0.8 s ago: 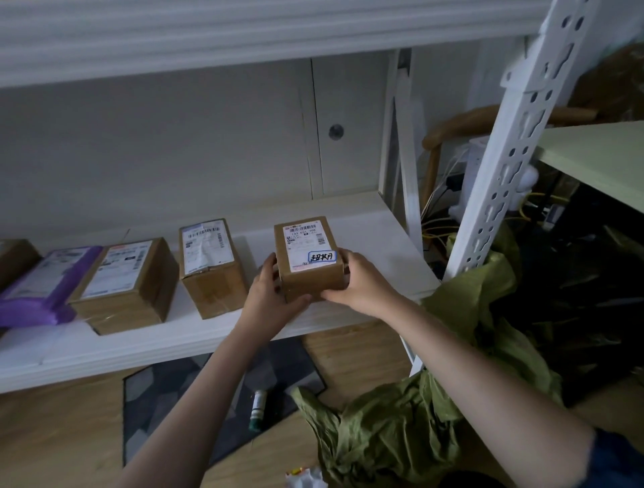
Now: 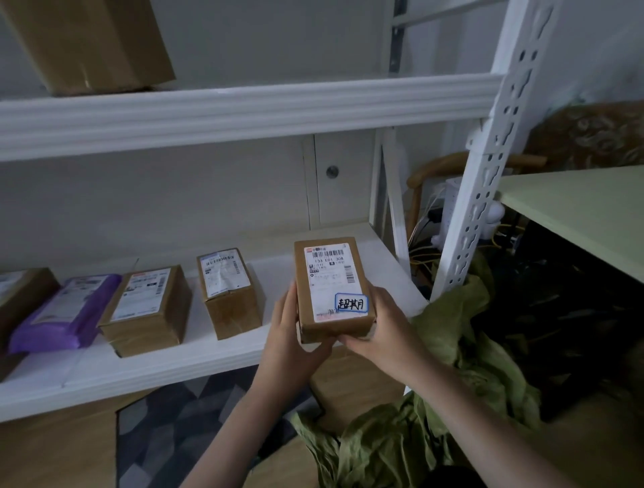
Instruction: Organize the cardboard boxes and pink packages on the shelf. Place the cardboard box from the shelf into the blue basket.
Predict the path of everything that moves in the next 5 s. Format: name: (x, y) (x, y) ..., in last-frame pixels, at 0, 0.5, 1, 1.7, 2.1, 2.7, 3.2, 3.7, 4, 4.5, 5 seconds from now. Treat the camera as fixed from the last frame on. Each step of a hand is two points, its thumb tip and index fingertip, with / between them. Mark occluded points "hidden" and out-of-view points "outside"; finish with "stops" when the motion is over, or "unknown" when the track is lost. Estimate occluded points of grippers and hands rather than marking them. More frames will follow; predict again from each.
small cardboard box with blue-bordered sticker: (333, 288) (359, 281) (434, 126) hidden hidden hidden hidden hidden hidden hidden hidden
left hand: (339, 334)/(317, 273) (366, 347)/(318, 275) (450, 228)/(369, 103) unknown
right hand: (337, 337)/(348, 281) (370, 345)/(388, 275) (460, 223)/(477, 113) unknown

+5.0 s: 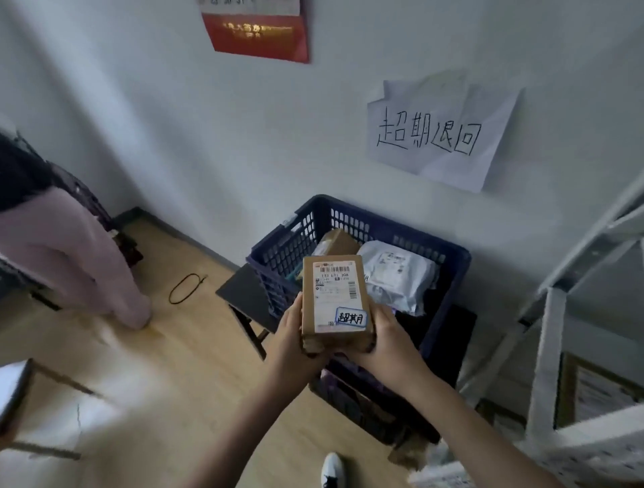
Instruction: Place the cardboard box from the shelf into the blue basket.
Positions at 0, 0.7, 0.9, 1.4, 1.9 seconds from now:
small cardboard box with blue-bordered sticker: (336, 301) (363, 280) (357, 285) (357, 294) (353, 290)
left hand: (342, 343)/(318, 285) (342, 305)/(346, 271) (338, 302)/(344, 273) (340, 289)/(346, 287) (342, 277)/(339, 289)
right hand: (336, 347)/(350, 297) (362, 313)/(382, 276) (356, 316)/(375, 284) (363, 324)/(366, 305) (381, 293)/(377, 310)

